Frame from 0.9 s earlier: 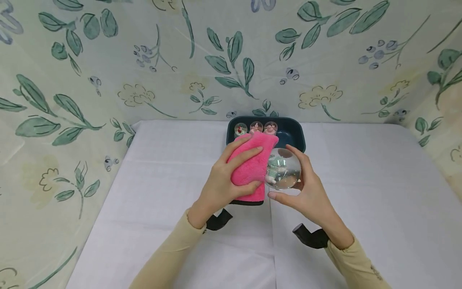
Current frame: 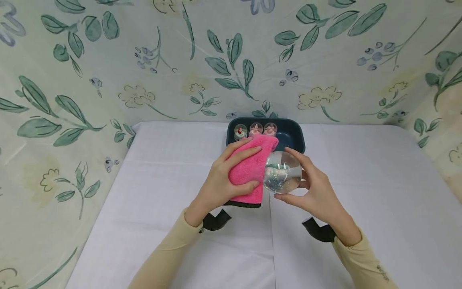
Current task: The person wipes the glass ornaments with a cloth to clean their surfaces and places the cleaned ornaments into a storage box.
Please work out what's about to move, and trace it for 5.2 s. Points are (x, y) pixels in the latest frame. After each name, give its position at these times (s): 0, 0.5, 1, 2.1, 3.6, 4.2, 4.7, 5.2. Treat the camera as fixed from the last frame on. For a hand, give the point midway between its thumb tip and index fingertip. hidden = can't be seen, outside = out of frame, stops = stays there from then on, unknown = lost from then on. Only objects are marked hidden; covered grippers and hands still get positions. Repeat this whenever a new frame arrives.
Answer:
right hand: (283, 173) (288, 164) (284, 173) (286, 169) (287, 170) (289, 162) (285, 173) (289, 160)

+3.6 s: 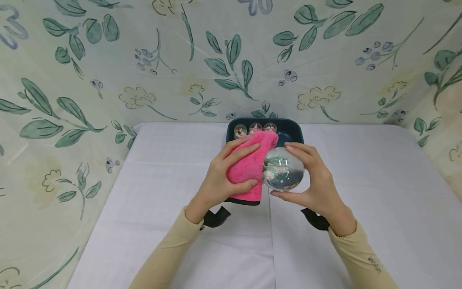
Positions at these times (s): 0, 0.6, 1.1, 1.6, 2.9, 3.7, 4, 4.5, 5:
pink cleaning cloth: (248, 167) (253, 166) (247, 167) (254, 166) (258, 168) (240, 174) (233, 184) (234, 199) (237, 204)
large snow globe with pink base: (274, 169) (277, 166) (272, 169) (278, 165) (285, 162) (288, 159) (292, 150) (294, 142) (291, 135)
left hand: (261, 165) (265, 167) (260, 166) (267, 169) (274, 170) (254, 175) (246, 185) (247, 204) (251, 207)
right hand: (284, 170) (287, 162) (283, 172) (288, 160) (295, 150) (297, 150) (301, 143) (302, 134) (298, 126)

